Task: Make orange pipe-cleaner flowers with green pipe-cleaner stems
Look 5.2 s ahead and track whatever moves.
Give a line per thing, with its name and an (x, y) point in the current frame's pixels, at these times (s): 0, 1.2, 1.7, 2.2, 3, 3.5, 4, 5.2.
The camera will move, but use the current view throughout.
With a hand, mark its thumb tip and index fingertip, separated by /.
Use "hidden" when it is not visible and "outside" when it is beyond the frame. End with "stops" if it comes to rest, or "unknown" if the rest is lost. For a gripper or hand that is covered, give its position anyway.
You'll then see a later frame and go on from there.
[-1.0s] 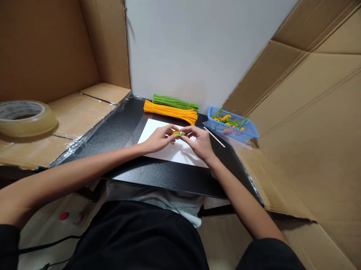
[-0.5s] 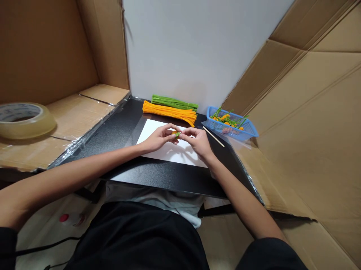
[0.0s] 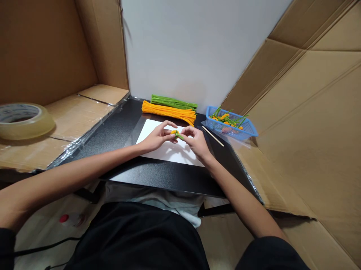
orange pipe-cleaner flower with green stem: (177, 135) (177, 142) (177, 141) (175, 141) (173, 144) (173, 148) (174, 141) (178, 136)
left hand: (179, 136)/(176, 130) (178, 141)/(178, 135) (178, 138)/(178, 135) (175, 137)/(174, 137) (173, 140)/(172, 139) (174, 145)/(170, 141) (175, 137)/(174, 136) (178, 138)/(177, 138)
right hand: (177, 134)/(181, 135) (177, 139)/(179, 138) (177, 137)/(179, 137) (175, 137)/(177, 137) (173, 140)/(175, 139) (172, 144)/(174, 143) (174, 139)/(176, 140) (177, 138)/(178, 137)

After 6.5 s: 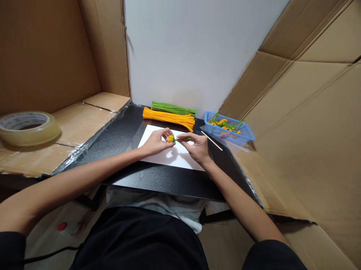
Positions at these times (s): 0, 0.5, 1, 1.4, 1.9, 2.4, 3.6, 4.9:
orange pipe-cleaner flower with green stem: (172, 139) (177, 140) (180, 139) hidden hidden hidden hidden hidden
left hand: (175, 144)/(173, 138) (176, 136)/(177, 136) (176, 137)/(179, 133) (162, 131)/(164, 124) (152, 118)/(154, 120) (151, 120)/(154, 117) (167, 106)/(169, 113) (164, 106)/(165, 110)
right hand: (177, 139)/(177, 138) (178, 142)/(178, 138) (179, 139)/(177, 141) (232, 112)/(233, 110) (183, 124)/(181, 125) (183, 123)/(182, 124) (187, 134)/(189, 142) (188, 128)/(187, 129)

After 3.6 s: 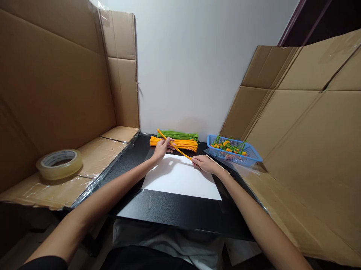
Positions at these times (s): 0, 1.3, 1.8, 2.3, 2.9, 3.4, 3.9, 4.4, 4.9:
orange pipe cleaner: (175, 147) (175, 151) (173, 144) (179, 146) (197, 189) (164, 168) (149, 165) (142, 169) (135, 173)
orange pipe cleaner: (177, 149) (177, 152) (175, 146) (184, 146) (199, 193) (201, 184) (206, 193) (207, 196) (207, 197)
left hand: (171, 135)/(174, 140) (169, 135)/(170, 138) (161, 134)/(163, 136) (171, 139)/(170, 141) (187, 153)/(187, 155) (168, 133)/(168, 134) (187, 147)/(186, 147) stops
right hand: (192, 159)/(195, 167) (192, 153)/(192, 154) (190, 157)/(190, 153) (204, 143)/(203, 143) (186, 154)/(184, 157) (187, 151)/(184, 153) stops

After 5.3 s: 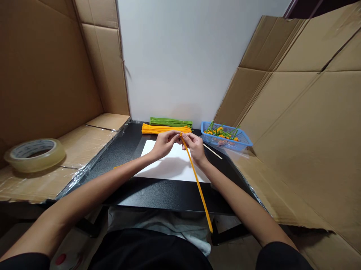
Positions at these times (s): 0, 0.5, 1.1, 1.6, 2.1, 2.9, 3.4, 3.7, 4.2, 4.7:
orange pipe cleaner: (117, 167) (122, 165) hidden hidden hidden (149, 176) (147, 176) (147, 176) (146, 173) (149, 174)
orange pipe cleaner: (197, 181) (196, 181) (197, 180) (188, 182) (187, 184) (181, 183) stops

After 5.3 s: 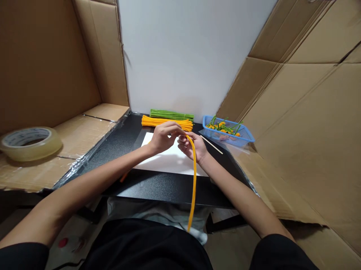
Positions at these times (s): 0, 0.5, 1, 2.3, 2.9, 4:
orange pipe cleaner: (125, 176) (143, 138) (143, 135) (141, 134) (145, 128) (143, 133)
orange pipe cleaner: (195, 176) (194, 179) (198, 179) (206, 175) (208, 173) (209, 176)
left hand: (181, 132)/(185, 135) (184, 133)/(181, 135) (184, 137)/(179, 138) (175, 140)/(176, 140) (176, 139)/(177, 144) (174, 140)/(176, 144)
right hand: (184, 132)/(186, 136) (182, 132)/(183, 136) (181, 135)/(182, 138) (179, 140)/(177, 141) (178, 144)/(179, 145) (178, 143)/(176, 146)

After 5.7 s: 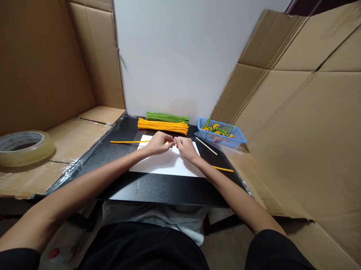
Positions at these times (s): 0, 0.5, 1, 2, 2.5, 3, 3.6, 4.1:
orange pipe cleaner: (140, 142) (141, 123) (135, 141) (128, 139) (128, 137) (136, 141) (137, 142) (139, 130)
orange pipe cleaner: (216, 167) (197, 168) (190, 156) (189, 157) (190, 156) (216, 167) (213, 163) (195, 160)
thin wooden stick: (206, 146) (206, 146) (206, 146) (201, 140) (193, 141) (185, 142) (184, 144) (183, 145)
left hand: (173, 143)/(174, 146) (173, 146)/(171, 150) (167, 143)/(170, 144) (159, 139)/(162, 139) (160, 136)/(162, 138) (167, 143)/(171, 143) (170, 145)/(172, 146) (173, 145)/(171, 148)
right hand: (175, 138)/(176, 148) (172, 141)/(176, 150) (180, 137)/(176, 137) (199, 138)/(201, 139) (183, 137)/(184, 141) (173, 143)/(172, 143) (175, 145)/(174, 147) (175, 145)/(177, 150)

